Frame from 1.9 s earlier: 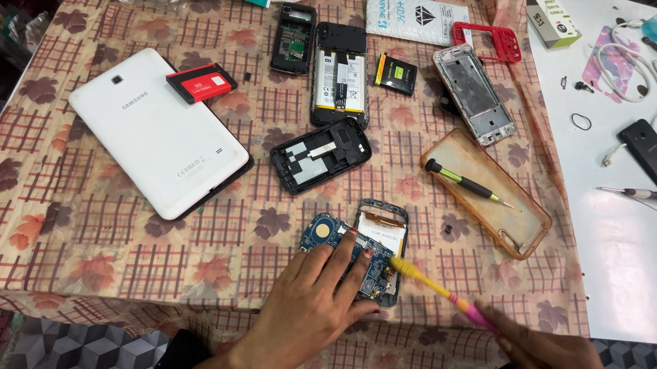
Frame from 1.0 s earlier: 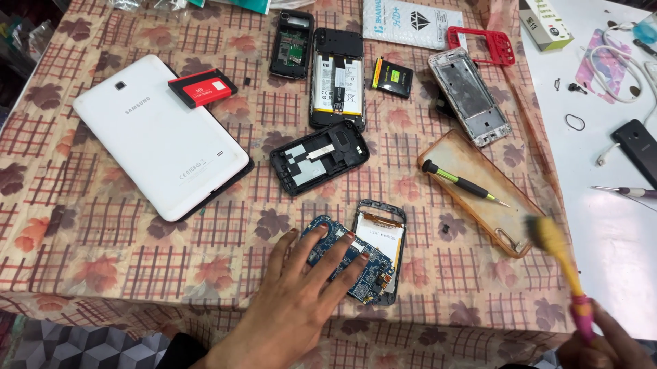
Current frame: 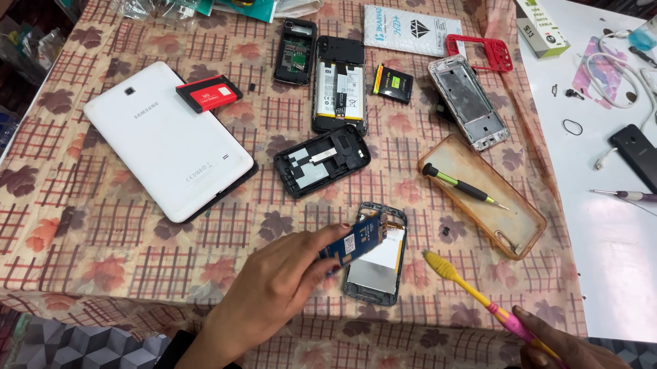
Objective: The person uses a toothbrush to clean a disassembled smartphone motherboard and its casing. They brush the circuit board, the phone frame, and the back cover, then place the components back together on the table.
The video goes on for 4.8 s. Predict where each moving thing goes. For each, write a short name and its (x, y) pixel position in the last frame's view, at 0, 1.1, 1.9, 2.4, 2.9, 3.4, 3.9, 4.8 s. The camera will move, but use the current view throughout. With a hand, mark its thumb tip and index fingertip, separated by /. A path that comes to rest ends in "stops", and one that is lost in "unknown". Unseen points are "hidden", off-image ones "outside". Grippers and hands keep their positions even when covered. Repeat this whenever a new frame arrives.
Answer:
yellow and pink toothbrush: (500, 314) (445, 312) (463, 306) (417, 309) (443, 282) (427, 299) (401, 318) (446, 281)
blue circuit board: (347, 246) (367, 267) stops
left hand: (329, 268)/(336, 232) (374, 318)/(351, 235) (367, 318)/(351, 243) stops
right hand: (536, 353)/(525, 309) (468, 328)/(464, 298) (472, 330)/(467, 295) (452, 334)/(445, 303) (468, 321)/(462, 292) (453, 319)/(440, 290) (448, 313)/(433, 286) (457, 303)/(442, 274)

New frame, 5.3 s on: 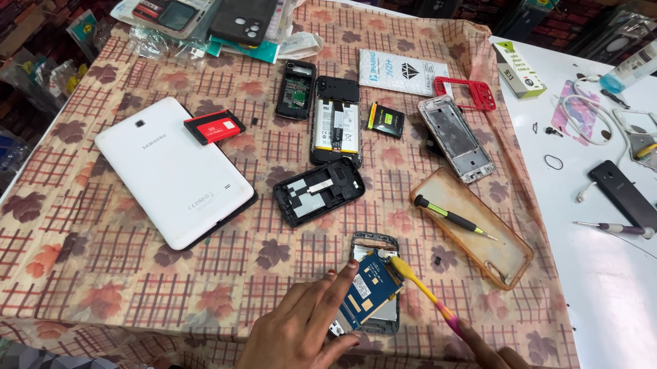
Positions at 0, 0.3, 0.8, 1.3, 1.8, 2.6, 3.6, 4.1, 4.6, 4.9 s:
yellow and pink toothbrush: (447, 313) (454, 319) (440, 345) (423, 321) (405, 343) (495, 299) (387, 250) (395, 246) (446, 225) (423, 232)
blue circuit board: (364, 291) (363, 290) (364, 287) (370, 287) (373, 304) (296, 233) (289, 235) (289, 235) (321, 256) (370, 272)
phone front frame with silver screen backing: (375, 283) (375, 283) (375, 283) (375, 283) (375, 283) (375, 283) (374, 303) stops
left hand: (356, 344)/(344, 271) (356, 346)/(342, 270) (364, 348)/(347, 264) (365, 344)/(348, 262) (359, 347)/(352, 264) (293, 274)/(274, 248) (338, 344)/(346, 332) (320, 334)/(332, 316) (329, 285)/(305, 256) (368, 323)/(341, 279)
right hand: (460, 339)/(443, 307) (468, 345)/(446, 311) outside/(450, 342) (461, 360)/(445, 329) outside/(431, 346) (535, 335)/(523, 307) (407, 268)/(411, 261) (416, 274)/(429, 248) (439, 260)/(454, 235) (429, 260)/(438, 236)

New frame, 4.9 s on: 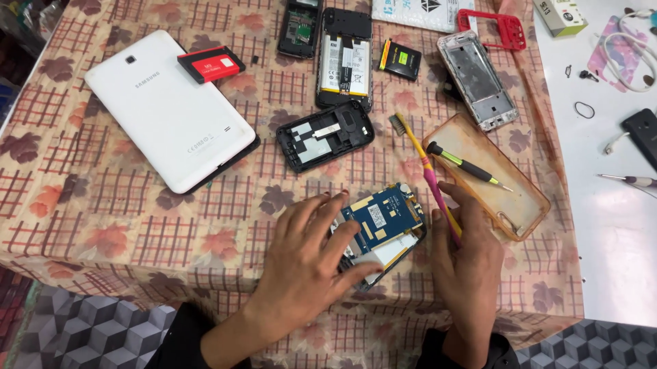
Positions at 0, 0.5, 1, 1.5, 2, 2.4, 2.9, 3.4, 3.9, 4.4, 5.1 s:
yellow and pink toothbrush: (433, 182) (423, 180) (416, 172) stops
blue circuit board: (376, 221) (349, 238) stops
black phone back casing: (325, 135) (329, 141) (369, 195) (365, 190) (365, 200) (362, 201) (363, 200) (363, 199) (363, 200) (364, 194) (368, 196)
left hand: (373, 272)/(346, 230) (321, 185)/(299, 113) (352, 215)/(331, 167) (361, 234)/(328, 164) (377, 264)/(344, 174) (376, 261)/(345, 174) (377, 261)/(346, 174) (376, 261)/(347, 174) (377, 261)/(351, 178) (372, 254)/(362, 188) (373, 252)/(354, 212)
right hand: (439, 210)/(449, 186) (423, 223)/(424, 196) (396, 251)/(395, 239) (387, 249)/(365, 151) (386, 226)/(380, 214) (384, 223)/(374, 208) (397, 224)/(369, 200) (383, 221)/(374, 205) (381, 224)/(377, 211) (382, 214)/(377, 199) (385, 213)/(377, 197)

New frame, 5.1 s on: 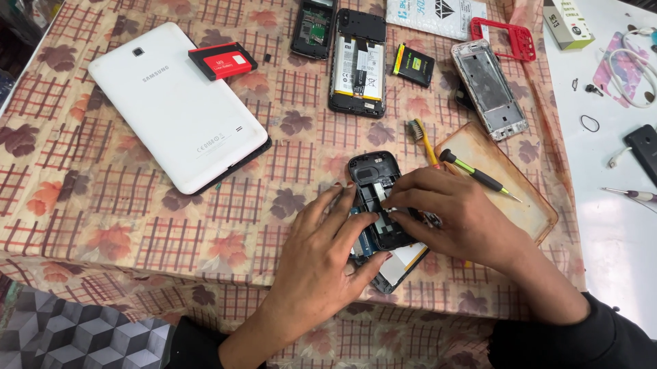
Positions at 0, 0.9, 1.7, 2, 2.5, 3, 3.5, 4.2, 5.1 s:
right hand: (400, 219)/(393, 202) (398, 214)/(398, 201) (416, 199)/(410, 182) (417, 200)/(414, 185) (401, 206)/(406, 196) (408, 200)/(409, 191) (400, 207)/(404, 199) (403, 202)/(405, 193) (406, 202)/(406, 193)

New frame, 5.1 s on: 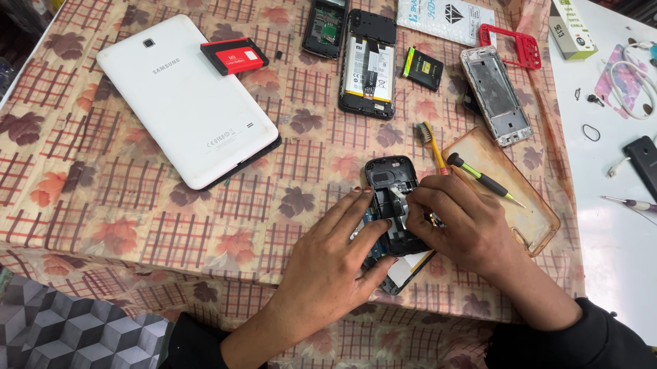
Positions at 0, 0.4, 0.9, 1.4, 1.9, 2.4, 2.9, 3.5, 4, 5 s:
left hand: (392, 263)/(379, 225) (393, 263)/(379, 225) (394, 263)/(379, 226) (394, 263)/(379, 226) (394, 264)/(379, 225) (395, 264)/(379, 226) (395, 264)/(378, 224) (393, 261)/(378, 225) (394, 260)/(376, 226) (389, 251)/(371, 212)
right hand: (414, 204)/(415, 195) (411, 207)/(415, 197) (406, 211)/(410, 200) (405, 216)/(409, 205) (409, 225)/(410, 211) (406, 218)/(409, 207) (408, 225)/(408, 212) (406, 227)/(396, 203) (396, 251)/(403, 208) (456, 183)/(446, 140)

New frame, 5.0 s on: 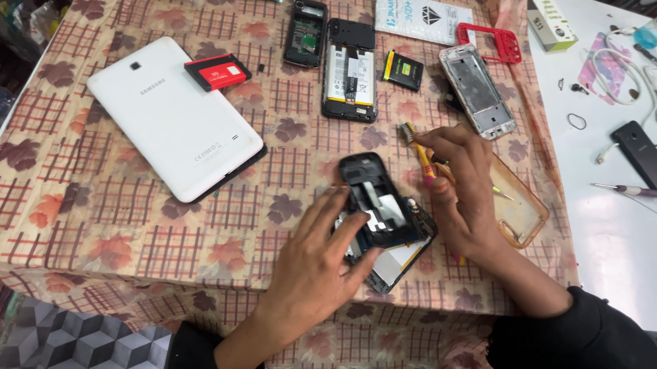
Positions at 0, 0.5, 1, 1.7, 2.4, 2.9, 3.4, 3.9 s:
yellow and pink toothbrush: (432, 181) (432, 181) (432, 181) (435, 187) (422, 205) (437, 211) (424, 198) (390, 219)
blue circuit board: (378, 240) (382, 228) (408, 162) (377, 153) stops
black phone back casing: (380, 203) (297, 153) (328, 208) (335, 213) (324, 207) (326, 212) stops
left hand: (378, 251)/(358, 214) (308, 222)/(291, 186) (324, 259)/(299, 248) (311, 263)/(294, 223) (291, 243)/(292, 198) (306, 247)/(293, 213) (305, 246)/(294, 213) (305, 248)/(290, 187)
right hand: (432, 181)/(423, 140) (387, 270)/(377, 184) (423, 167)/(421, 129) (440, 211)/(448, 157) (451, 222)/(444, 216) (467, 227)/(457, 219) (461, 208)/(452, 195) (436, 231)/(420, 222)

